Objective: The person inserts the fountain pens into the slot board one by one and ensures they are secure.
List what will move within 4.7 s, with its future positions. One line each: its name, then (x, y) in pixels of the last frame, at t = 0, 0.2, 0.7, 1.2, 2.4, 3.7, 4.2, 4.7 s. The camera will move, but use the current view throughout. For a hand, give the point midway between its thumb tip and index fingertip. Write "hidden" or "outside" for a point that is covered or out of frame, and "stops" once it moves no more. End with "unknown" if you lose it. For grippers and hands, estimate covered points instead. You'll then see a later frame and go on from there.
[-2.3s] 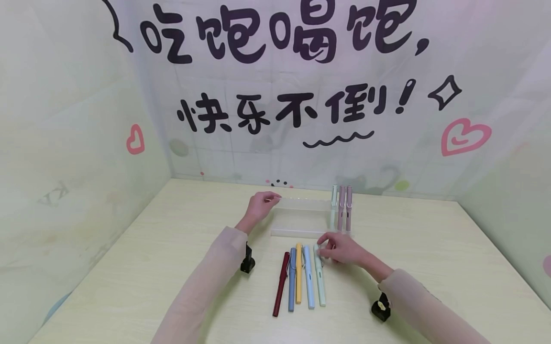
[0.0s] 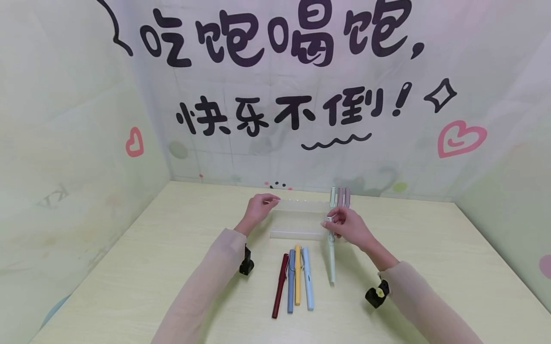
pale green fountain pen: (331, 251) (333, 243) (332, 223) (331, 211) (327, 212) stops
right hand: (318, 221) (322, 212) (327, 191) (330, 183) (321, 189) (317, 191) stops

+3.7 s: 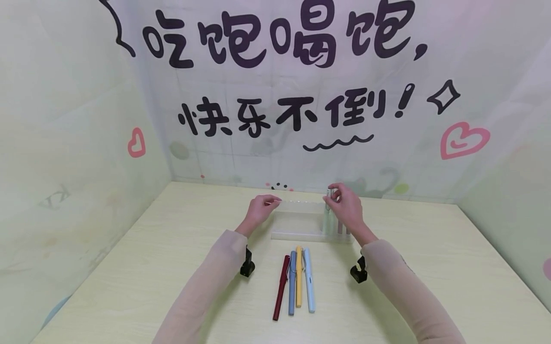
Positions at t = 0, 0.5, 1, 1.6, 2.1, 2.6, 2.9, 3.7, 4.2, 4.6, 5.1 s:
light blue fountain pen: (309, 279) (309, 279) (309, 279) (309, 279) (309, 279) (309, 279) (309, 279) (311, 280) (314, 281) (318, 274) (318, 262)
right hand: (318, 192) (316, 191) (317, 191) (321, 190) (314, 210) (301, 240) (297, 251) (295, 256) (297, 255) (300, 246) (303, 233)

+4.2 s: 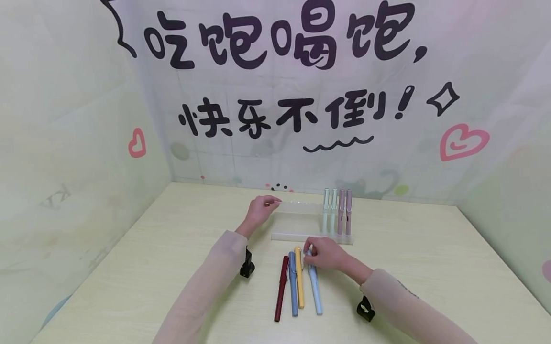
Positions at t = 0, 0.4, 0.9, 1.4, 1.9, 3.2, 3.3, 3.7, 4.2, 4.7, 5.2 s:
light blue fountain pen: (314, 282) (318, 274) (318, 263) (318, 247) (323, 224) (324, 209) (323, 210) (320, 213) stops
right hand: (297, 255) (300, 247) (303, 233) (309, 219) (318, 200) (319, 189) (318, 190) (314, 193) stops

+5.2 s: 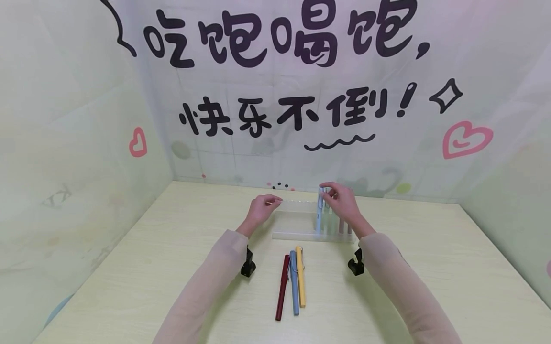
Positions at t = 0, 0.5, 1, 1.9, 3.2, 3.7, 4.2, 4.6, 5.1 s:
right hand: (313, 190) (313, 189) (313, 189) (314, 187) (304, 222) (295, 243) (290, 250) (288, 251) (285, 251)

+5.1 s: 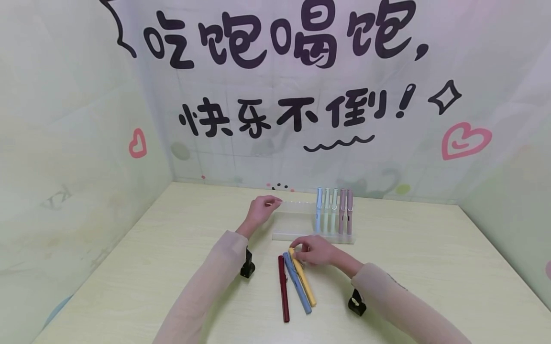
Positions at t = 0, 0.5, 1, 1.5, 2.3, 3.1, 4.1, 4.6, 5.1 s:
yellow fountain pen: (303, 277) (302, 282) (309, 281) (309, 279) (312, 256) (316, 226) (317, 206) (315, 209) (314, 213)
right hand: (284, 252) (289, 255) (290, 254) (293, 249) (299, 226) (307, 199) (313, 182) (309, 188) (305, 193)

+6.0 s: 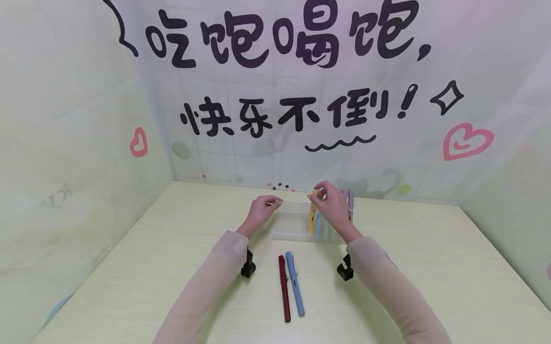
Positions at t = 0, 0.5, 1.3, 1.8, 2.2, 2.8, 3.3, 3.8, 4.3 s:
right hand: (304, 192) (303, 191) (304, 190) (305, 189) (307, 189) (309, 207) (302, 231) (294, 249) (283, 251)

